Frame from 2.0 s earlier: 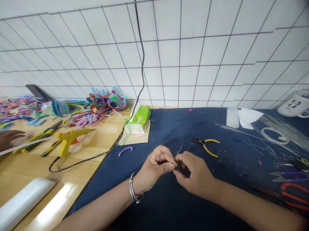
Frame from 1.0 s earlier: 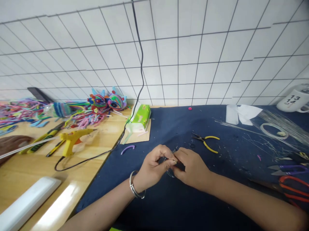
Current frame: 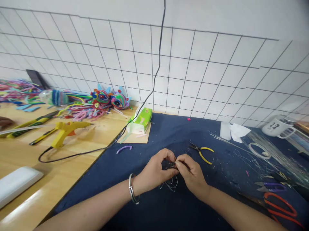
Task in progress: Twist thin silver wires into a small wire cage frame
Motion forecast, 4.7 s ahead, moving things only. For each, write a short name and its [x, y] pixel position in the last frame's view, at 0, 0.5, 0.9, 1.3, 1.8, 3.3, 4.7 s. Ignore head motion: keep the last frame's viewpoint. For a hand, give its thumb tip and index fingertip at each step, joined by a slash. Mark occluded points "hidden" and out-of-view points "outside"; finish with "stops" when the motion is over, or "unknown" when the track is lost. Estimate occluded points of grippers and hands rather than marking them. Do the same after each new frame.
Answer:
small silver wire cage frame: [171, 175] [166, 164] [168, 162] [170, 153] [173, 153] [176, 151] [174, 153]
left hand: [176, 170]/[173, 162] [169, 164]/[170, 163] [171, 163]/[173, 164] [171, 160]/[176, 166] [176, 160]/[177, 170] [176, 162]/[173, 167] [175, 167]/[173, 172]
right hand: [179, 163]/[177, 167] [180, 157]/[178, 160] [182, 155]/[181, 158] [178, 169]/[172, 168] [181, 162]/[178, 162] [176, 172]/[172, 170] [177, 173]/[173, 173]

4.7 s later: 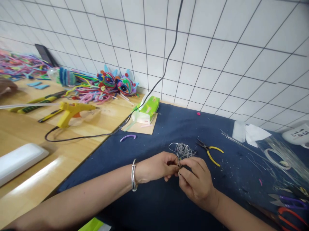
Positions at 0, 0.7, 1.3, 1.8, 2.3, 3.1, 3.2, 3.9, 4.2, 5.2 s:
small silver wire cage frame: [182, 152] [184, 150] [183, 153] [184, 148] [188, 148] [189, 149] [190, 150] [191, 152] [190, 152] [186, 152]
left hand: [183, 169]/[179, 172] [182, 159]/[180, 162] [181, 168]/[181, 169] [174, 159]/[180, 160] [180, 156]/[183, 157] [181, 158]/[184, 160] [181, 159]/[184, 160] [184, 155]/[182, 158] [183, 156]/[181, 158] [184, 162]/[184, 166]
right hand: [183, 174]/[179, 174] [182, 168]/[178, 167] [180, 174]/[176, 173] [186, 163]/[183, 164] [188, 160]/[185, 160] [189, 160]/[189, 164] [189, 160]/[188, 165] [193, 162]/[191, 160] [188, 164]/[184, 161] [189, 162]/[191, 164]

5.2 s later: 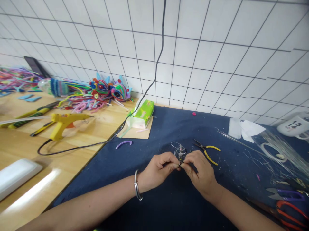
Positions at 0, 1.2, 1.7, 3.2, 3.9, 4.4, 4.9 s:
small silver wire cage frame: [180, 154] [175, 156] [176, 161] [180, 168] [181, 172] [180, 172] [178, 174]
right hand: [183, 164]/[185, 166] [182, 164]/[184, 167] [182, 166]/[179, 170] [187, 166]/[186, 170] [185, 165]/[185, 170] [185, 165]/[185, 170] [181, 166]/[181, 166]

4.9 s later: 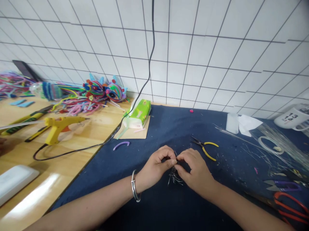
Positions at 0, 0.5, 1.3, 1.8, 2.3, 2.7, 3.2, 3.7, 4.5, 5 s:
small silver wire cage frame: [175, 172] [171, 177] [179, 164] [179, 159] [176, 156] [172, 153] [173, 152] [175, 152] stops
left hand: [177, 160]/[175, 165] [162, 148]/[161, 151] [175, 170]/[176, 159] [175, 169]/[176, 163] [169, 157]/[171, 159] [166, 152]/[166, 155] [168, 151]/[167, 153] [170, 152]/[170, 154] [169, 153]/[169, 155] [169, 153]/[167, 152]
right hand: [178, 163]/[178, 163] [174, 169]/[175, 170] [183, 155]/[182, 153] [183, 155]/[182, 149] [183, 158]/[180, 149] [184, 157]/[183, 154] [187, 153]/[183, 155] [185, 156]/[178, 153] [188, 155]/[185, 156] [187, 157]/[184, 157]

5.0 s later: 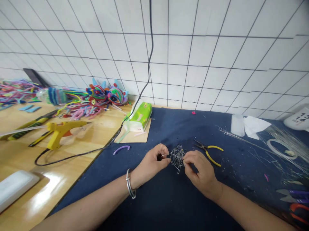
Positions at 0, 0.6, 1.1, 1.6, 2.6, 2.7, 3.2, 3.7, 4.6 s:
left hand: [170, 159]/[168, 157] [169, 160]/[177, 152] [169, 159]/[169, 164] [165, 158]/[165, 158] [167, 157]/[170, 155] [168, 157]/[170, 154] [173, 164]/[172, 158] [174, 166]/[172, 167] [172, 163]/[173, 166]
right hand: [189, 164]/[185, 164] [187, 165]/[183, 166] [189, 164]/[185, 163] [192, 161]/[188, 161] [188, 164]/[185, 164] [188, 164]/[185, 164] [184, 161]/[180, 161] [181, 166]/[178, 167] [182, 167]/[175, 165]

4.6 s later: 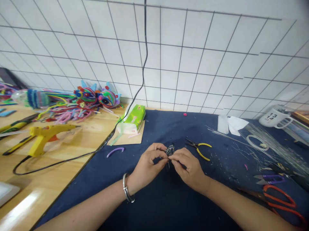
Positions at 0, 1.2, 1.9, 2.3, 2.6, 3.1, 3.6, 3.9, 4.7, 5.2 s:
small silver wire cage frame: [170, 153] [163, 149] [167, 149] [172, 150] [173, 149] [174, 151] [174, 152] [173, 151] [174, 153] [176, 152]
left hand: [167, 158]/[168, 160] [159, 155]/[159, 152] [164, 159]/[163, 158] [167, 153]/[167, 155] [169, 153]/[170, 156] [174, 158]/[174, 159] [172, 157]/[175, 155] [171, 158]/[175, 155] [173, 156]/[173, 160] [163, 148]/[163, 152]
right hand: [176, 160]/[170, 159] [178, 167]/[178, 167] [169, 186]/[163, 183] [182, 158]/[178, 156] [180, 154]/[176, 154] [181, 156]/[176, 155] [181, 156]/[174, 155] [181, 156]/[175, 154] [182, 160]/[180, 162] [188, 154]/[181, 153]

